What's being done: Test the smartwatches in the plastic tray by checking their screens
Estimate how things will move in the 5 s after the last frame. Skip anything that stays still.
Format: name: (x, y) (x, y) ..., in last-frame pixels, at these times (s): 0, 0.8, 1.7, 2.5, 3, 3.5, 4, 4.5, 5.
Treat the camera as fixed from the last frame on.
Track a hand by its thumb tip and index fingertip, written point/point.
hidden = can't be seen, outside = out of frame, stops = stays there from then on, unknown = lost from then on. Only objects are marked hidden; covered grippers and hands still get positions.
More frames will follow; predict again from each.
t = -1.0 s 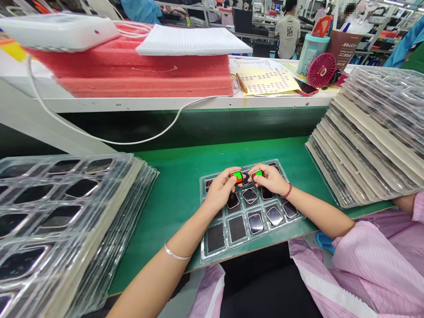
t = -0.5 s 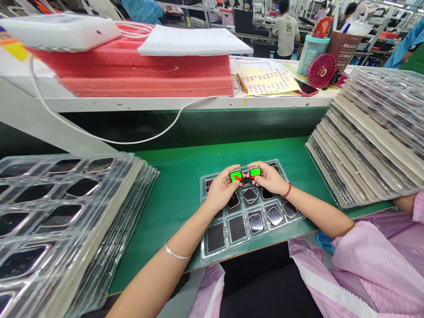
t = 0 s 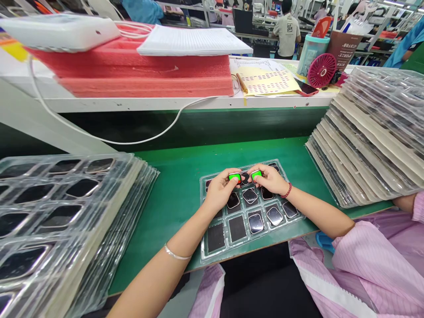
pink square smartwatch: (235, 178) (235, 177) (233, 177) (225, 167) (237, 175) (238, 177) stops
pink square smartwatch: (256, 175) (256, 175) (253, 174) (263, 160) (255, 171) (256, 175) stops
left hand: (241, 178)/(241, 172) (242, 184)/(241, 169) (240, 183)/(240, 169) (216, 160)/(236, 168) (244, 183)/(240, 167) (242, 183)/(242, 170) (241, 183)/(243, 171) (241, 184)/(243, 171) (242, 180)/(243, 174)
right hand: (252, 179)/(248, 174) (253, 181)/(248, 170) (254, 183)/(245, 168) (268, 153)/(252, 165) (251, 182)/(248, 165) (252, 182)/(248, 173) (253, 181)/(248, 173) (254, 182)/(248, 174) (254, 178)/(248, 174)

